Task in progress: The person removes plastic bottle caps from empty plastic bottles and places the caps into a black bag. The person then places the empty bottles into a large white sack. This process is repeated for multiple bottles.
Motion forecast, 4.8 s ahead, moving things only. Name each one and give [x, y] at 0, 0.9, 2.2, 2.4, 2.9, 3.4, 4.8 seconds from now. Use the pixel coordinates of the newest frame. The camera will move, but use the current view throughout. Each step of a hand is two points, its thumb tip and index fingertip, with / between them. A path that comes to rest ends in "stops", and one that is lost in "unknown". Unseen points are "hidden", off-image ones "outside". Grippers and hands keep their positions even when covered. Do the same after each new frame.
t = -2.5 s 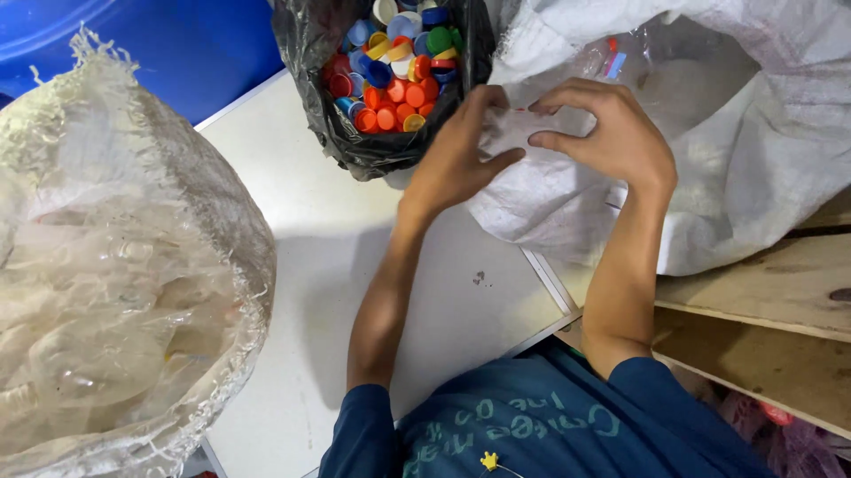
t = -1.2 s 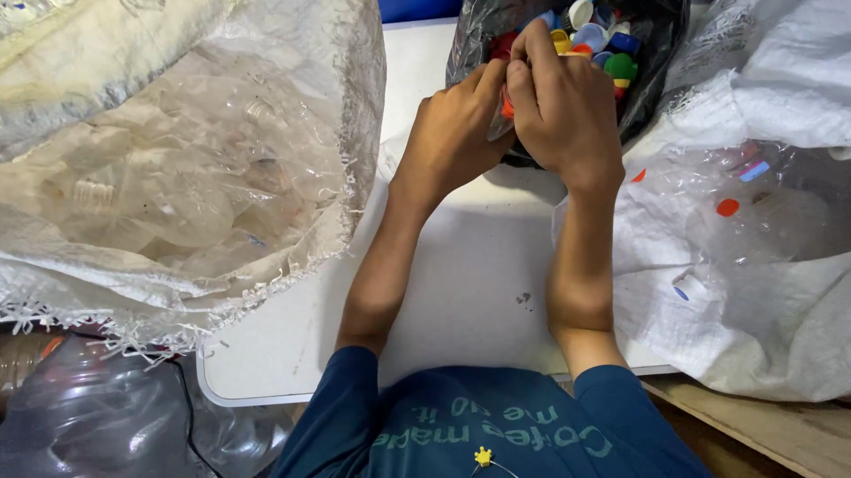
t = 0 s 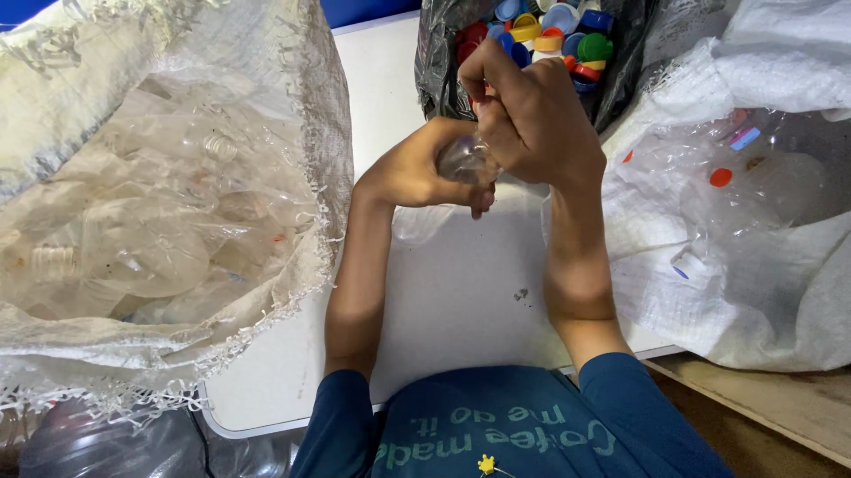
small clear plastic bottle: [441, 189] [423, 191] [422, 210] [422, 210] [422, 210] [420, 204] [401, 103]
yellow bottle cap: hidden [486, 99] [508, 65] [533, 56] [523, 25] stops
left hand: [485, 202]/[489, 168] [458, 146]/[477, 126] [492, 116]/[492, 76] [502, 124]/[504, 78] [509, 126]/[512, 70] [455, 216]/[460, 173] [402, 92]/[343, 50]
right hand: [487, 101]/[480, 87] [496, 114]/[496, 87] [513, 83]/[511, 54] [528, 65]/[532, 38] [553, 46]/[556, 18] [501, 66]/[506, 41] [433, 170]/[424, 82]

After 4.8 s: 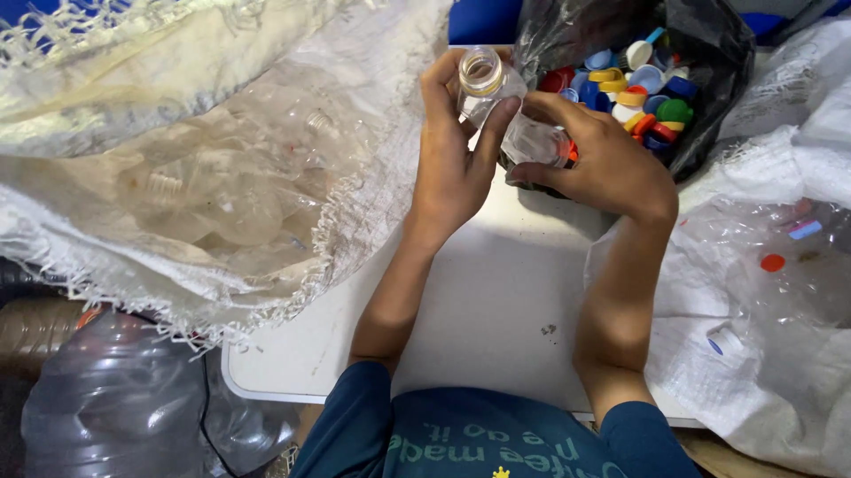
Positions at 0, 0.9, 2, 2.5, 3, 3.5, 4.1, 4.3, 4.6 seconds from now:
clear bottle with white neck: [765, 299] [765, 299] [765, 299] [798, 271] [819, 253] [620, 108] [538, 50] [528, 45] [559, 58]
white cap with blue top: [718, 344] [718, 344] hidden [693, 291] [694, 284] [570, 12] outside outside outside
left hand: [512, 108]/[473, 59] [118, 189]/[131, 116] [657, 215]/[669, 185] [715, 321]/[760, 263] [737, 274]/[784, 239] [570, 72]/[578, 47] [537, 45]/[514, 17] [533, 36]/[507, 15] [575, 59]/[549, 32]
right hand: [510, 185]/[523, 105] [206, 110]/[221, 85] [754, 224]/[762, 215] [768, 257]/outside [834, 251]/outside [600, 172]/[632, 105] [526, 117]/[562, 52] [518, 115]/[557, 50] [540, 132]/[567, 65]

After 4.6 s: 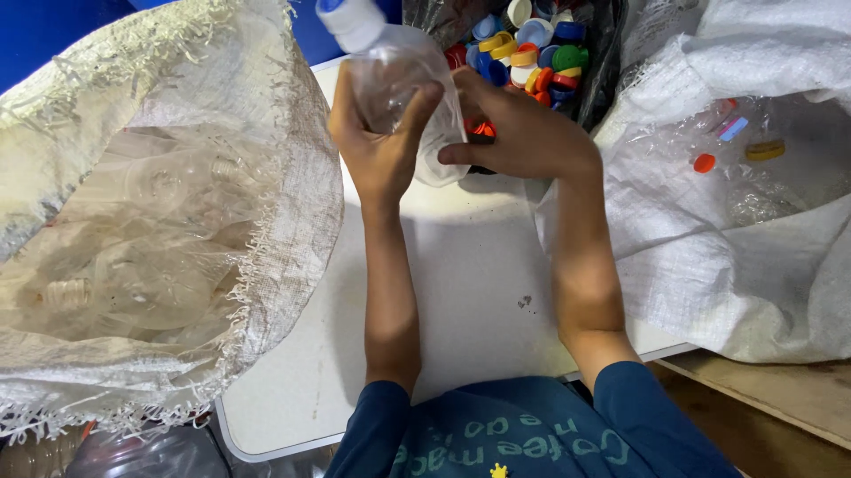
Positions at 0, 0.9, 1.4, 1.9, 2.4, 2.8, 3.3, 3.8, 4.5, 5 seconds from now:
clear bottle with white neck: [406, 104] [429, 191] [462, 193] [455, 186] [456, 176] [442, 173] [429, 199] [465, 249] stops
white cap with blue top: [340, 11] [474, 123] [521, 111] [521, 115] [523, 121] [516, 116] [504, 97] [511, 81] [535, 41] [511, 32]
left hand: [429, 89]/[396, 68] [460, 170]/[451, 147] [475, 160]/[486, 149] [489, 160]/[483, 132] [486, 172]/[476, 133] [475, 169]/[465, 127] [450, 202]/[460, 169] [475, 136]/[477, 125] [518, 110]/[509, 59] [550, 165]/[555, 127]
right hand: [437, 161]/[437, 82] [467, 107]/[507, 122] [514, 132]/[521, 100] [511, 126]/[509, 90] [509, 150]/[514, 88] [525, 137]/[516, 100] [502, 116]/[499, 81] [505, 101]/[506, 69] [531, 55]/[536, 26] [595, 19]/[580, 14]

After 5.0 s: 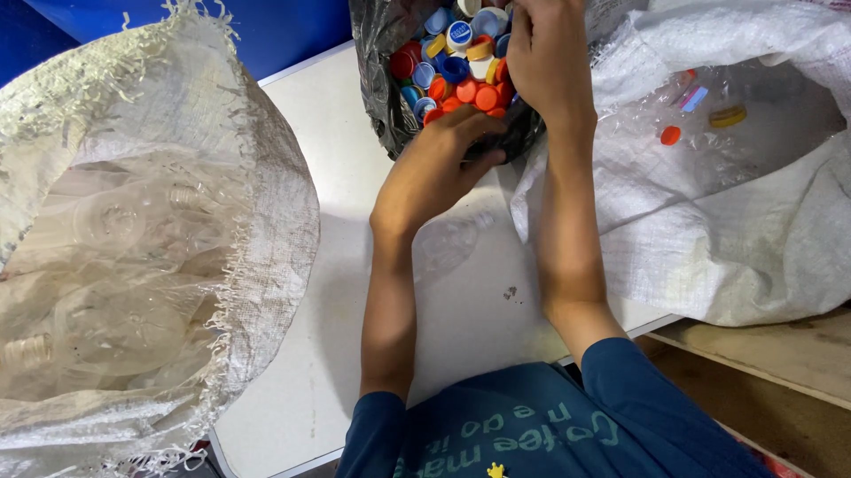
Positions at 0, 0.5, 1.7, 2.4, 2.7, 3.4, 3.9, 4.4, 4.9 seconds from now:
clear bottle with white neck: [436, 247] [426, 254] [432, 149] [457, 86] [437, 84] [185, 175] [71, 301] hidden hidden
left hand: [496, 156]/[495, 118] [478, 245]/[483, 210] [397, 114]/[343, 50] [460, 183]/[449, 120] [452, 163]/[435, 116] [207, 221]/[80, 215] [70, 359]/outside outside [6, 289]/outside

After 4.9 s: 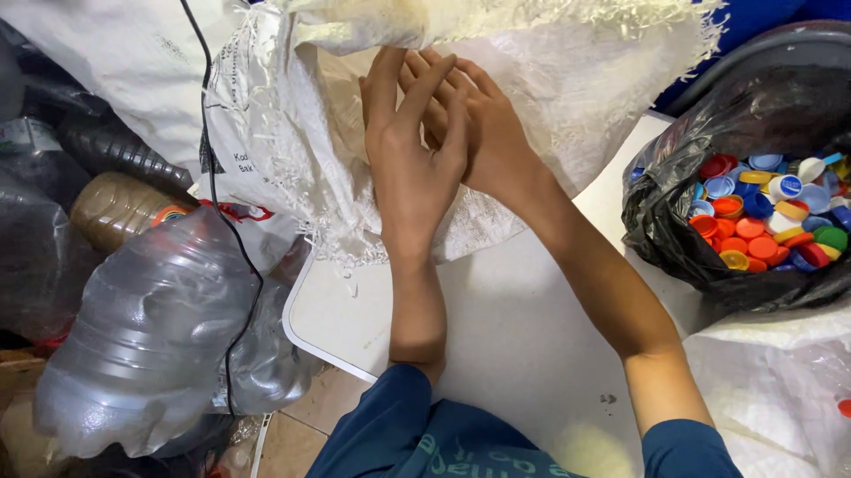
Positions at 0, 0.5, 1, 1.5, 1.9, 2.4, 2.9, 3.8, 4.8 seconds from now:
crumpled bottle with pink ring: outside outside outside outside outside outside outside [685, 314] [766, 262]
left hand: [455, 97]/[447, 62] [563, 134]/[550, 92] [788, 352]/[817, 338] [817, 417]/outside [814, 413]/outside outside outside [745, 319]/[779, 307] [798, 309]/[823, 243]
right hand: [416, 127]/[398, 68] [561, 216]/[553, 174] outside outside outside outside outside [842, 274]/[850, 292] [834, 260]/outside

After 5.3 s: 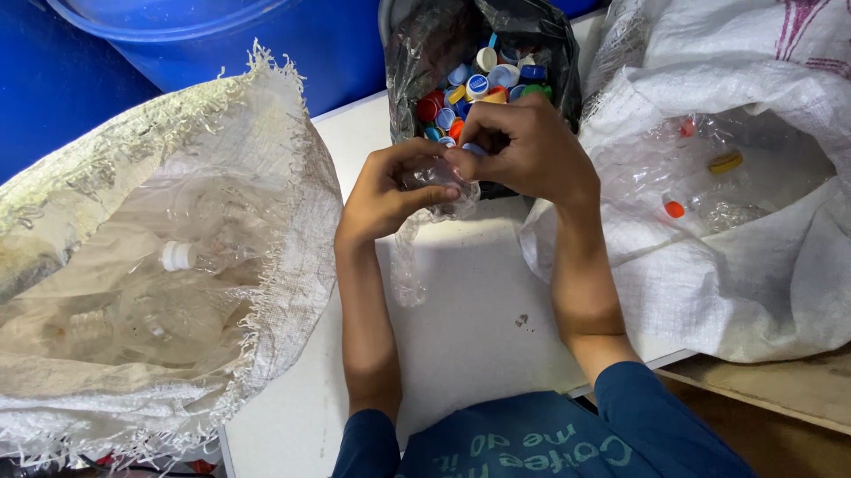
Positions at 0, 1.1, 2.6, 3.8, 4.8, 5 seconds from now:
crumpled bottle with pink ring: [425, 219] [456, 275] [448, 189] [477, 149] [465, 183] [475, 178]
light blue bottle cap: [472, 150] [496, 107] [502, 83] stops
left hand: [454, 194]/[451, 158] [490, 244]/[496, 211] [447, 174]/[436, 133] [488, 174]/[487, 156] [457, 206]/[483, 221] [455, 212]/[490, 215]
right hand: [446, 163]/[468, 148] [488, 130]/[491, 91] [512, 163]/[470, 87] [440, 144]/[456, 98] [487, 135]/[449, 157] [475, 152]/[478, 153]

